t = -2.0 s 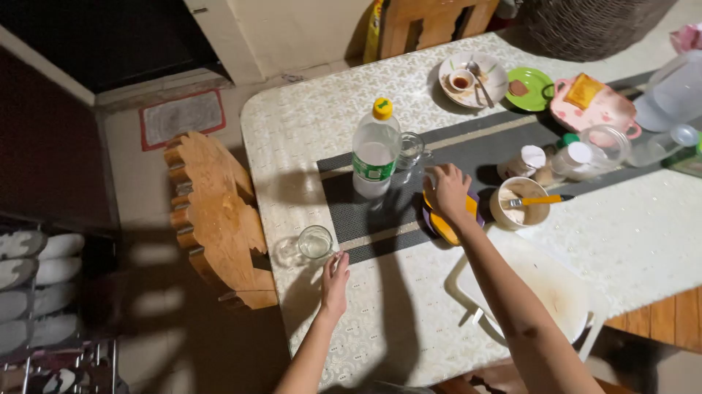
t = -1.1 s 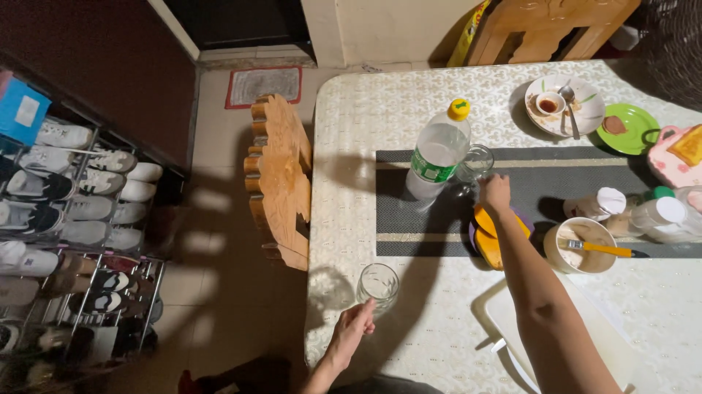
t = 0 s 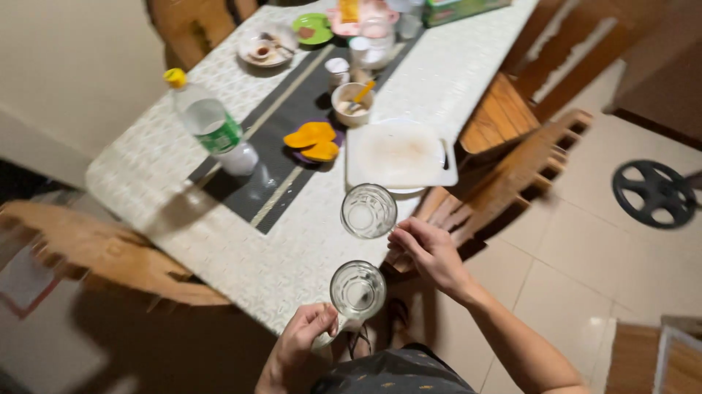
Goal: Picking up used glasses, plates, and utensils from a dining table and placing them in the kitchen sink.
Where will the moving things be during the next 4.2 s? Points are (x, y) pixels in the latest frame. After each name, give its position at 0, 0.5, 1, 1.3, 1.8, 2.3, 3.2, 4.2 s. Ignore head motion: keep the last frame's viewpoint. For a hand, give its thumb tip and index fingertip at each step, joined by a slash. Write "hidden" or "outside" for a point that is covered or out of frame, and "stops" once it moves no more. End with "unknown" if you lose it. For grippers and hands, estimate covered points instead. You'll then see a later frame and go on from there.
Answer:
clear glass mug: (358, 290) outside (506, 349) (535, 301) (593, 263) (639, 162) (597, 24) outside
clear glass mug: (369, 211) (532, 312) (596, 307) (650, 298) outside outside outside outside
left hand: (333, 310)/(333, 337) outside (477, 372)/outside (506, 321)/(495, 355) (577, 280)/(575, 307) (626, 173)/(626, 198) (588, 32)/(591, 51) outside
right hand: (398, 233)/(392, 238) (590, 370)/(561, 370) (639, 363)/(619, 364) (694, 354)/(670, 362) outside outside (668, 18)/(658, 27) outside

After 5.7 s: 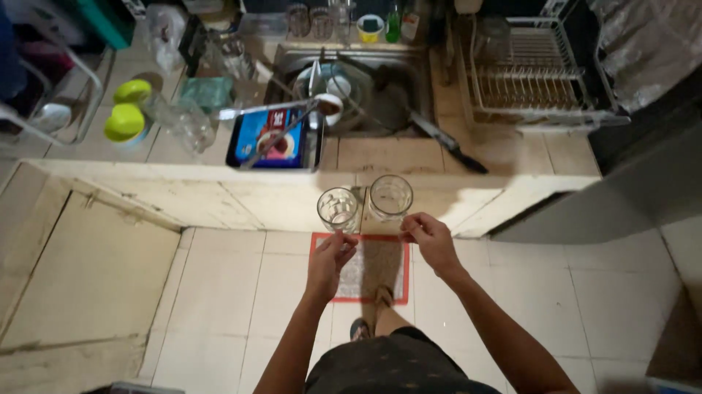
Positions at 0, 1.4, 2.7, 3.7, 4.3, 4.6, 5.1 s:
clear glass mug: (338, 209) (314, 51) (317, 29) hidden hidden hidden hidden
clear glass mug: (389, 198) (373, 61) (343, 41) (352, 33) hidden hidden hidden
left hand: (337, 229)/(350, 239) (310, 78)/(318, 81) (316, 45)/(313, 46) (341, 50)/(337, 54) (374, 61)/(377, 67) (394, 151)/(402, 158) (402, 275)/(403, 277)
right hand: (407, 218)/(403, 222) (375, 81)/(374, 86) (338, 78)/(347, 70) (343, 36)/(355, 48) (377, 78)/(384, 84) (390, 180)/(400, 175) (389, 289)/(397, 293)

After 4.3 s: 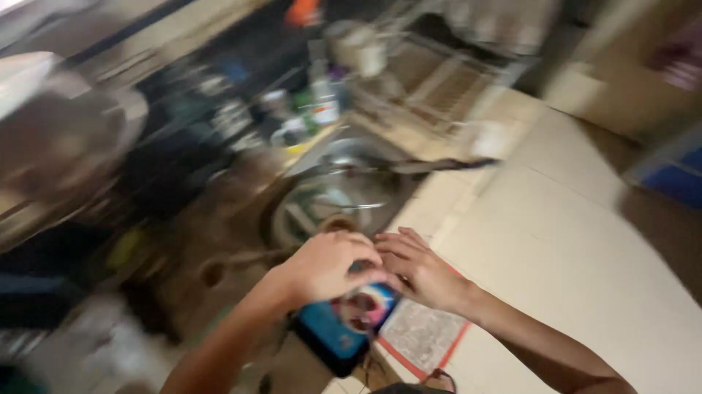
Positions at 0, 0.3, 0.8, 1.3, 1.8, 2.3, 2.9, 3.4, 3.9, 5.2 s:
left hand: (380, 275)/(378, 271) (555, 365)/(547, 349) outside outside outside outside outside outside outside outside
right hand: (379, 276)/(386, 271) (539, 371)/(549, 359) outside outside outside outside outside outside outside outside

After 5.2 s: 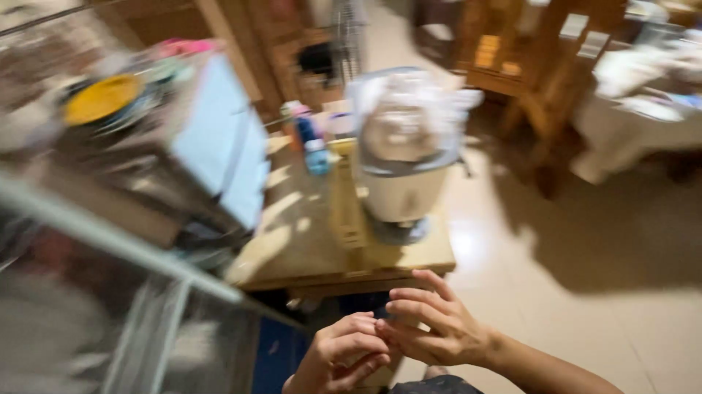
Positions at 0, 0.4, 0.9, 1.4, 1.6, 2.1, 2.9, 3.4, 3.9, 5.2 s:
octagonal drinking glass: hidden hidden (663, 13) (663, 13) (663, 13) (663, 13) (663, 13) (663, 13) (645, 21) outside
left hand: (383, 361)/(384, 353) (478, 320)/(481, 315) (563, 256)/(567, 252) (574, 155)/(578, 151) (585, 126)/(589, 122) (605, 70)/(610, 66) (541, 11)/(545, 7) outside outside outside
right hand: (388, 335)/(381, 327) (491, 319)/(489, 304) (573, 254)/(577, 242) (582, 157)/(585, 149) (594, 129)/(593, 119) (610, 71)/(610, 62) outside (632, 48)/(642, 43) (612, 86)/(628, 70) (591, 75)/(583, 88)

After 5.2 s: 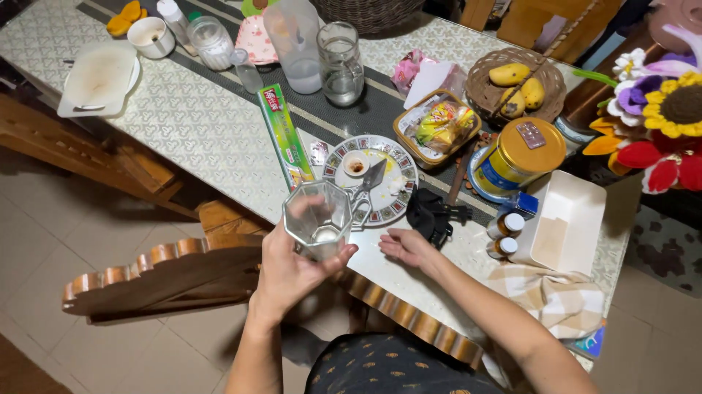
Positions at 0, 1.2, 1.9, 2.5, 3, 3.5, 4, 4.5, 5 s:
octagonal drinking glass: (318, 220) (303, 227) (361, 252) outside outside outside outside outside outside
metal kitchen scissors: (364, 192) (364, 192) (479, 209) outside outside outside outside outside outside
left hand: (355, 250)/(323, 198) (342, 253)/(307, 209) (388, 305)/(385, 229) outside outside outside outside outside outside
right hand: (389, 229)/(388, 234) (375, 231)/(374, 236) (478, 246)/(464, 234) outside outside outside outside outside outside

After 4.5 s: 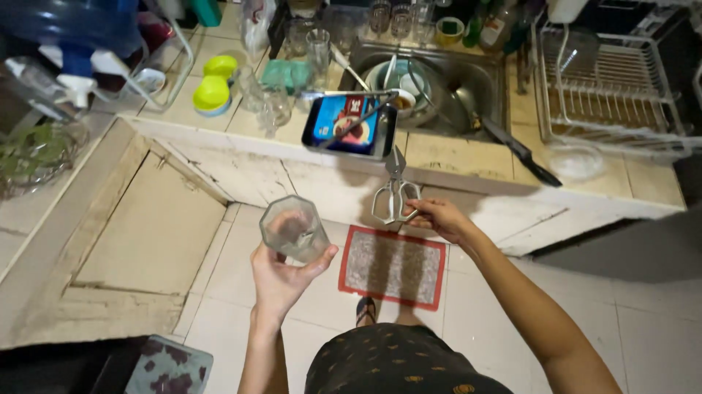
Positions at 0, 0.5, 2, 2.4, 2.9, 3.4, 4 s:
octagonal drinking glass: (294, 230) (308, 159) (213, 80) (206, 71) (214, 48) (285, 7) (326, 44)
metal kitchen scissors: (395, 189) (390, 174) hidden hidden hidden (381, 92) (381, 92)
mint green plastic container: (285, 74) (285, 74) (324, 103) (263, 51) (258, 56) (220, 3) (220, 3)
left hand: (338, 250)/(298, 215) (346, 177)/(309, 150) (251, 93)/(210, 70) (242, 87)/(210, 69) (246, 62)/(220, 42) (299, 47)/(289, 19) (299, 62)/(288, 47)
right hand: (415, 202)/(409, 202) (404, 197)/(402, 201) (337, 131)/(329, 96) (278, 80)/(272, 47) (266, 62)/(265, 48) (280, 13)/outside (339, 65)/(333, 37)

